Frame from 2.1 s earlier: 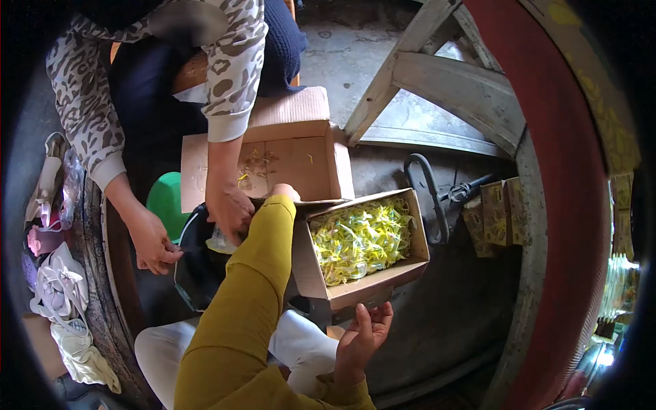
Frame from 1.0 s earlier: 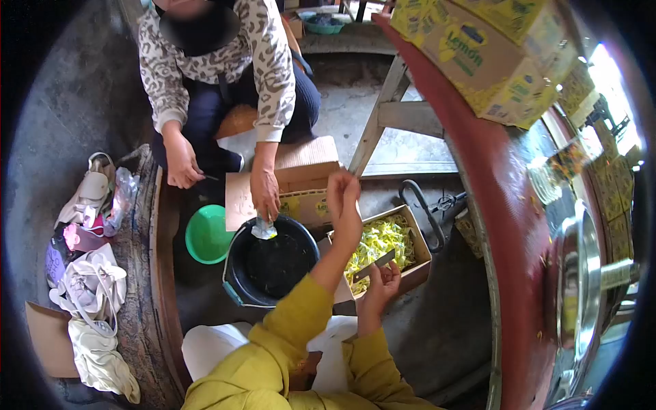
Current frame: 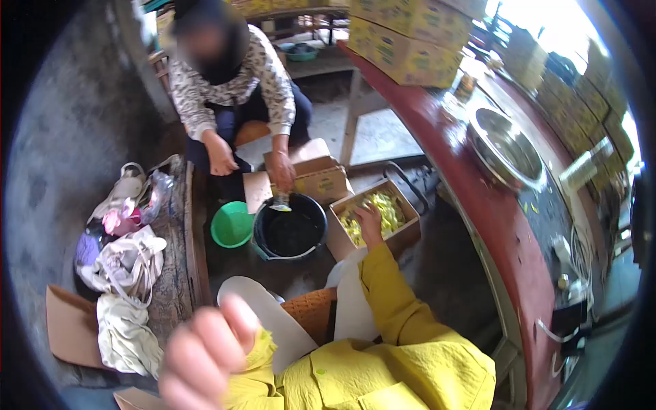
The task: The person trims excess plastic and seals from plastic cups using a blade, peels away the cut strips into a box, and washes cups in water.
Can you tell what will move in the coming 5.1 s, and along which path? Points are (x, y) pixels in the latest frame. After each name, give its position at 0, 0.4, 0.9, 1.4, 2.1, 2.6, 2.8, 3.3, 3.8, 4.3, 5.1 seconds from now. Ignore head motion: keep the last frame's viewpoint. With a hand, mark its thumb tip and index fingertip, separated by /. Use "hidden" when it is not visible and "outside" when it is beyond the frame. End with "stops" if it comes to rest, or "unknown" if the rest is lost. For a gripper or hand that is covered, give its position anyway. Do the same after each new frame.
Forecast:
flat metal blade: (396, 214) (438, 216) (508, 221) (508, 224) stops
clear printed plastic cup with yellow rim: (281, 200) (281, 200) (281, 200) (281, 200) (281, 200) (281, 200) (281, 200) (281, 200) (281, 200) (281, 200) (298, 205)
left hand: outside (222, 218)/(233, 222) (242, 230)/(248, 233) (224, 229)/(230, 228) (228, 230)/(231, 231) (226, 235)/(231, 236) (228, 234)/(232, 236) (300, 211)/(293, 205) (305, 218)/(299, 211) (279, 201)/(261, 212) (301, 209)/(298, 203)
right hand: (356, 208)/(364, 201) (429, 184)/(435, 157) (508, 227)/(524, 209) (310, 219)/(310, 205) (503, 159)/(505, 157) (527, 140)/(519, 129) (525, 139)/(521, 130) (523, 133)/(523, 128) (527, 153)/(522, 128) (533, 156)/(526, 137) (526, 149)/(526, 146)

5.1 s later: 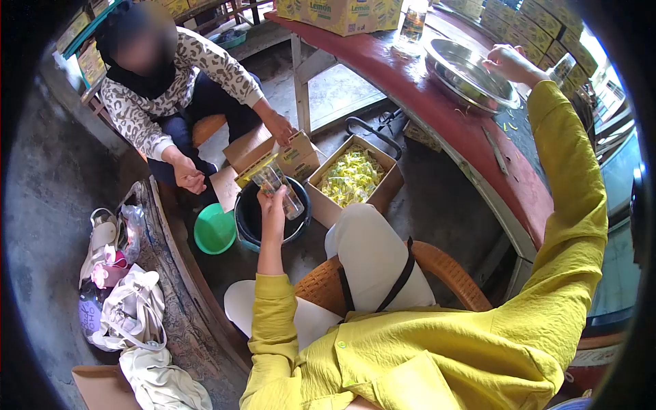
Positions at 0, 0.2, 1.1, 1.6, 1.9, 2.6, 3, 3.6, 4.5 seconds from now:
flat metal blade: (495, 150) (495, 150) (495, 150) (495, 150) (495, 150) (490, 143) (492, 143) (488, 137) (246, 128)
clear printed plastic cup with yellow rim: (274, 186) (273, 193) (278, 197) (280, 199) (281, 196) (279, 197) (258, 184) (249, 198) (219, 185)
left hand: (280, 188)/(274, 183) (282, 196)/(275, 192) (285, 202)/(278, 191) (285, 204)/(277, 188) (287, 201)/(280, 183) (291, 203)/(279, 187) (274, 190)/(257, 179) (264, 200)/(248, 192) (248, 192)/(223, 185)
right hand: (492, 71)/(491, 68) (497, 74)/(493, 75) (494, 85)/(493, 80) (502, 72)/(505, 52) (514, 148)/(518, 147) (500, 155)/(503, 148) (496, 154)/(500, 149) (494, 149)/(503, 144) (246, 139)/(249, 133)

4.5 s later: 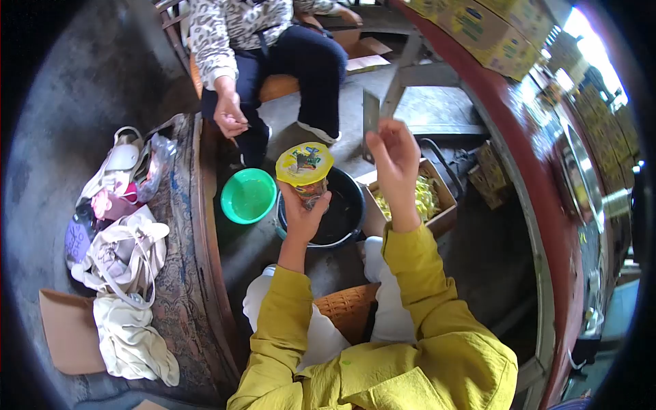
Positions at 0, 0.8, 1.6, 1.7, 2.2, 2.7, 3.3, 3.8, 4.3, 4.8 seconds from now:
flat metal blade: (370, 121) (329, 182) (324, 190) (324, 191) (326, 190) (327, 191) (333, 193) (339, 189) (351, 227) (373, 274)
clear printed plastic cup with yellow rim: (306, 178) (309, 194) (299, 197) (302, 197) (304, 199) (308, 203) (311, 217) (314, 200) (317, 242) (318, 276)
left hand: (326, 194)/(296, 169) (323, 208)/(296, 180) (305, 213)/(290, 183) (306, 212)/(292, 183) (310, 216)/(294, 182) (314, 223)/(301, 192) (310, 225)/(321, 208) (312, 217)/(304, 187) (333, 261)/(302, 229) (328, 282)/(287, 267)
right hand: (367, 136)/(374, 131) (349, 178)/(343, 172) (342, 187)/(332, 170) (349, 190)/(331, 171) (341, 190)/(330, 170) (341, 191)/(332, 170) (344, 188)/(340, 165) (358, 185)/(346, 159) (384, 239)/(379, 236) (404, 306)/(412, 309)

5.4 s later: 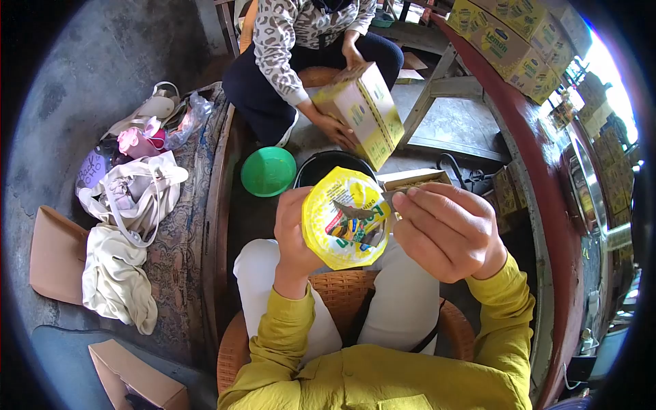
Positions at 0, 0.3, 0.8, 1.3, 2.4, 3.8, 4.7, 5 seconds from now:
flat metal blade: (373, 213) (372, 212) (388, 204) (417, 181) (404, 177) (430, 185) (420, 197) (432, 186)
clear printed plastic cup with yellow rim: (343, 218) (344, 219) (349, 215) (358, 224) (366, 201) (384, 255) (382, 265) (379, 260)
yellow printed film lid: hidden hidden hidden hidden (378, 192) (406, 233) (378, 222) (385, 217)
left hand: (341, 221)/(315, 193) (346, 227)/(319, 195) (364, 236)/(334, 198) (364, 260)/(357, 209) (379, 230)/(363, 188) (381, 295)/(401, 274) (343, 291)/(404, 290) (346, 278)/(403, 276)
right hand: (404, 227)/(410, 221) (403, 222)/(409, 218) (404, 219)/(408, 213) (412, 218)/(416, 215) (417, 200)/(421, 196) (426, 221)/(443, 226) (418, 230)/(419, 224) (424, 224)/(412, 209)

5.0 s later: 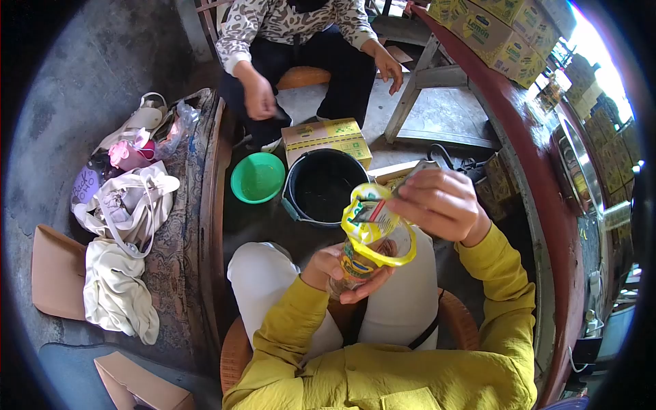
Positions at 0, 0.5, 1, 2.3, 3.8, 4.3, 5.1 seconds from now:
flat metal blade: (415, 175) (432, 164) hidden (349, 179) (329, 199) (328, 197) (372, 177)
clear printed plastic cup with yellow rim: (367, 253) (354, 227) (351, 200) (295, 176) (292, 206) (297, 206) (309, 196)
yellow printed film lid: (369, 210) (420, 159) hidden hidden hidden hidden hidden
left hand: (335, 273)/(393, 268) (331, 250)/(382, 217) (349, 224)/(359, 189) (309, 200)/(274, 158) (317, 219)/(267, 197) (317, 220)/(276, 196) (333, 216)/(278, 181)
right hand: (410, 214)/(395, 199) (437, 166)/(431, 161) (435, 180)/(435, 176) (347, 190)/(354, 177) (360, 220)/(345, 197) (360, 219)/(344, 195) (391, 178)/(388, 172)

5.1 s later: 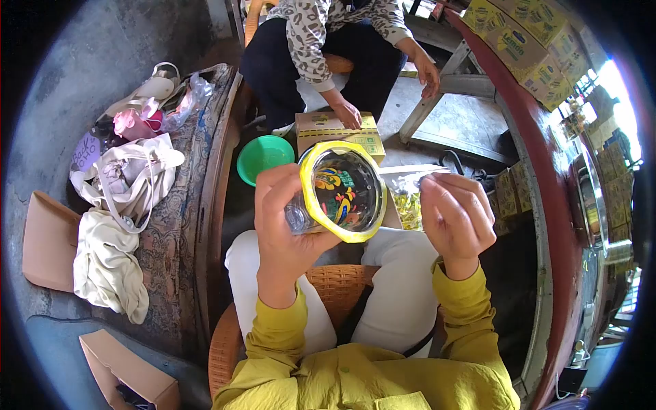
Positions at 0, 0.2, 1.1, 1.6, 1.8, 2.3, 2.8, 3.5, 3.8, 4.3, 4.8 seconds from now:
flat metal blade: (408, 182) (452, 176) (451, 173) (448, 175) (456, 172) (418, 220) (432, 189) (367, 160) (386, 166) (389, 178) (394, 189)
clear printed plastic cup with yellow rim: (335, 194) (349, 183) (363, 175) (365, 175) (363, 177) (359, 179) (361, 176) (312, 179) (321, 184) (325, 191) (333, 197)
left hand: (357, 218)/(305, 173) (368, 211)/(324, 164) (376, 201)/(347, 159) (374, 199)/(351, 160) (369, 199)/(349, 161) (360, 199)/(348, 163) (369, 198)/(347, 162) (347, 205)/(279, 162) (356, 211)/(286, 160) (367, 214)/(294, 168) (374, 218)/(297, 174)
right hand: (426, 186)/(428, 180) (449, 167)/(454, 163) (458, 181)/(461, 178) (452, 184)/(454, 180) (452, 182)/(462, 168) (416, 224)/(430, 206) (434, 191)/(434, 188) (361, 177)/(372, 161) (374, 184)/(389, 167) (378, 191)/(395, 179) (383, 202)/(399, 197)

